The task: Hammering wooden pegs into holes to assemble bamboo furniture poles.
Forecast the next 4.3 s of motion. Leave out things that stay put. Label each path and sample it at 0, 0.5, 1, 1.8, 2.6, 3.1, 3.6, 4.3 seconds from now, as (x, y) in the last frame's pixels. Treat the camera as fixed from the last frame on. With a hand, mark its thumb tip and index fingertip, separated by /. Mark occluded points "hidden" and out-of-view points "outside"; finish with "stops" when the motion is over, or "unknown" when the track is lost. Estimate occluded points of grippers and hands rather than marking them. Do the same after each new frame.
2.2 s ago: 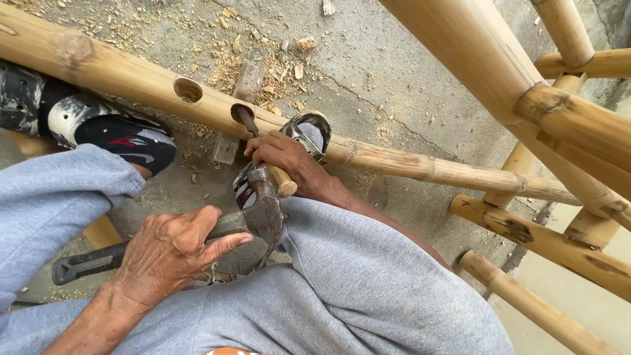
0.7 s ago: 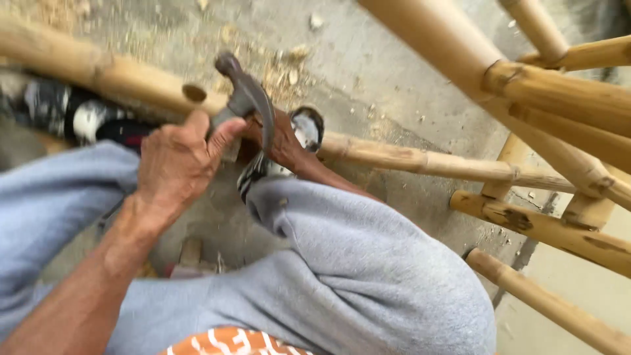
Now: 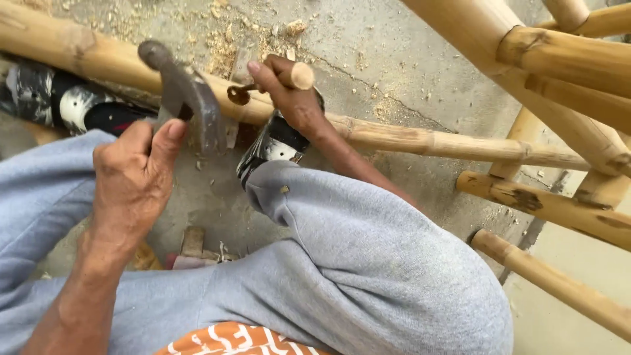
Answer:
claw hammer: (168, 118) (236, 123) (225, 92) (238, 125) (238, 92) (172, 118) (200, 189) (224, 178)
wooden-handled chisel: (274, 82) (253, 89) (265, 85) (254, 95) (263, 101) (270, 105) (250, 118) (253, 112)
left hand: (180, 127)/(157, 159) (268, 137)/(223, 129) (250, 107)/(204, 123) (261, 137)/(217, 142) (263, 100)/(230, 93) (196, 128)/(164, 150) (219, 205)/(182, 197) (248, 195)/(214, 180)
right hand: (255, 65)/(264, 87) (233, 106)/(242, 99) (250, 90)/(260, 89) (233, 100)/(242, 85) (233, 83)/(243, 80) (248, 108)/(258, 113) (230, 137)/(241, 130) (229, 132)/(240, 126)

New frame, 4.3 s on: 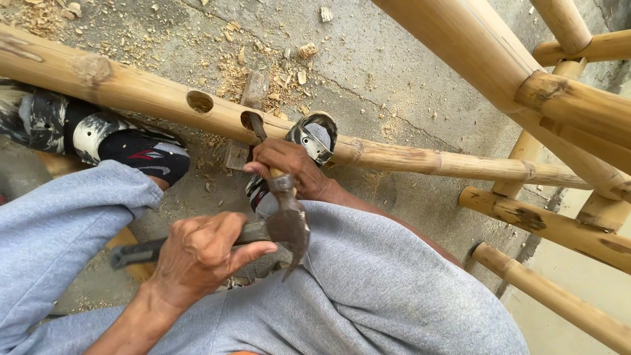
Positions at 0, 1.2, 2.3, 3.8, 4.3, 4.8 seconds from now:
claw hammer: (248, 233) (235, 217) (249, 218) (251, 235) (246, 212) (182, 200)
wooden-handled chisel: (268, 153) (256, 156) (264, 152) (274, 142) (258, 161) (275, 119)
left hand: (273, 250)/(238, 234) (256, 230)/(224, 233) (273, 242)/(229, 230) (274, 251)/(237, 253) (269, 225)/(230, 231) (202, 204)/(181, 226)
right hand: (246, 173)/(256, 165) (241, 180)/(243, 172) (240, 159)/(249, 152) (252, 138)/(255, 140) (232, 156)/(242, 151) (254, 107)/(259, 120)

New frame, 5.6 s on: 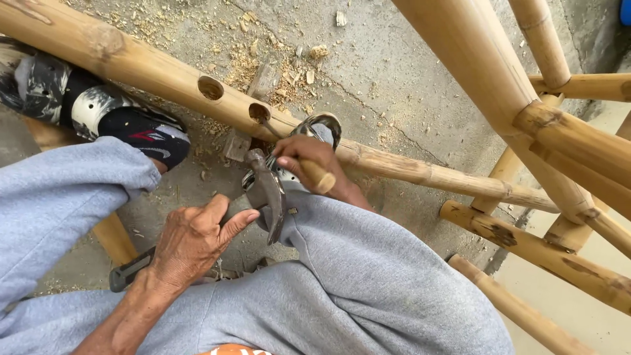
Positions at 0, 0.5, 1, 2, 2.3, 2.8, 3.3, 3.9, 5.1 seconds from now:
claw hammer: (233, 207) (239, 212) (273, 190) (250, 219) (268, 208) (281, 183) (245, 201) (261, 212) (244, 222)
wooden-handled chisel: (298, 156) (282, 152) (279, 140) (285, 152) (285, 142) (284, 132) (294, 148) (276, 147) (273, 147)
left hand: (252, 218)/(218, 228) (259, 225)/(223, 233) (296, 206)/(250, 206) (270, 230)/(231, 236) (289, 223)/(246, 225) (301, 202)/(255, 200) (269, 210)/(226, 215) (282, 231)/(241, 226) (267, 237)/(227, 228)
right hand: (277, 160)/(280, 160) (270, 171)/(267, 160) (269, 143)/(265, 142) (262, 160)/(279, 163) (258, 152)/(278, 152) (260, 129)/(272, 134) (271, 166)/(271, 160) (253, 154)/(266, 152) (246, 147)/(261, 144)

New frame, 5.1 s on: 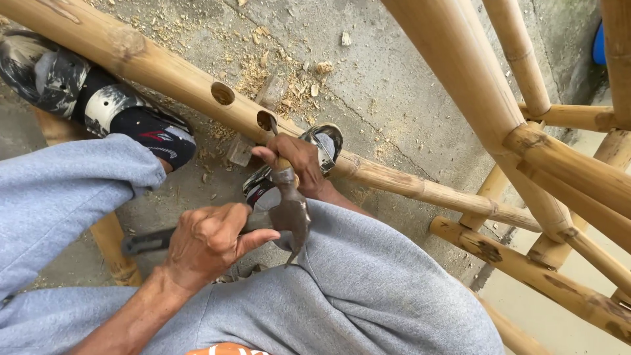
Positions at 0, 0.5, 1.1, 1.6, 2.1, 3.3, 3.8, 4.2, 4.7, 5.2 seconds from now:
claw hammer: (254, 222) (259, 196) (196, 194) (183, 203) (217, 171) (228, 187) (201, 169) (261, 161) (283, 105) (290, 160)
wooden-handled chisel: (280, 154) (274, 155) (273, 114) (283, 109) (262, 145) (286, 128) (320, 109) (310, 114) (297, 122) hidden
long bamboo pole with two holes: (348, 165) (348, 165) (348, 165) (348, 165) (348, 165) (348, 165) (348, 165) (348, 165) (348, 165) (372, 181)
left hand: (276, 237)/(237, 227) (276, 209)/(243, 217) (211, 204)/(188, 223) (195, 217)/(184, 237) (239, 178)/(215, 196) (242, 206)/(228, 212) (210, 175)/(198, 200) (283, 175)/(243, 179) (303, 114)/(286, 118) (303, 170)/(282, 176)
right hand: (255, 153)/(269, 151) (255, 116)/(262, 116) (245, 105)/(247, 118) (259, 97)/(275, 113) (227, 128)/(236, 105) (249, 134)/(249, 116) (328, 81)/(328, 104) (264, 110)/(265, 99) (287, 127)/(289, 90) (347, 157)/(354, 159)

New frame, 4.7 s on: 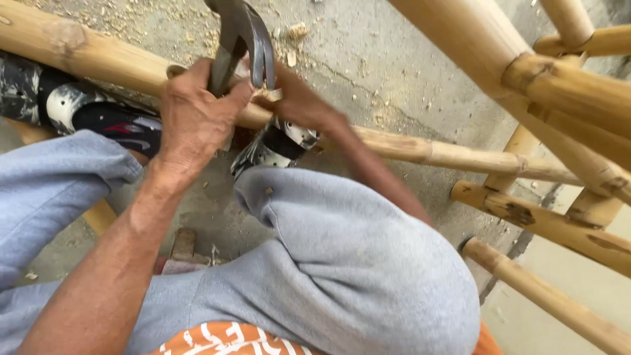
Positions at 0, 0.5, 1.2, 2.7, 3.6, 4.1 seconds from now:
claw hammer: (222, 71) (245, 131) (160, 129) (178, 58) (246, 68) (266, 82)
wooden-handled chisel: (264, 95) hidden hidden (278, 58) (281, 82) (249, 84)
long bamboo pole with two holes: (363, 140) (375, 157) (334, 127) (351, 102) stops
left hand: (246, 78)/(230, 86) (262, 140)/(243, 150) (192, 129)/(166, 144) (211, 75)/(186, 82) (267, 76)/(237, 80) (284, 95)/(234, 85)
right hand: (252, 101)/(250, 63) (341, 131)/(349, 132) (309, 126)/(315, 101) (261, 40)/(258, 59) (252, 61)/(260, 58) (235, 84)/(236, 98)

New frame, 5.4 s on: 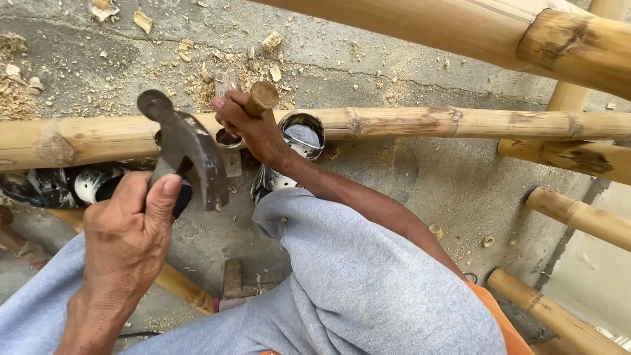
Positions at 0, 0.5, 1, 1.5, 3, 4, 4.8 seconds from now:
claw hammer: (164, 173) (204, 154) (227, 183) (196, 176) (219, 157) (150, 180) (202, 161)
wooden-handled chisel: (246, 114) (258, 116) (242, 134) (252, 136) hidden (262, 108) hidden
left hand: (174, 181)/(166, 191) (219, 172)/(185, 185) (245, 192)/(203, 198) (212, 185)/(175, 202) (240, 162)/(197, 174) (159, 195)/(154, 215) (224, 167)/(189, 184)
right hand: (217, 101)/(229, 122) (229, 141)/(219, 110) (210, 167)/(226, 171) (215, 150)/(219, 140) (225, 139)/(219, 113) (225, 106)/(231, 123) (217, 145)/(214, 129)

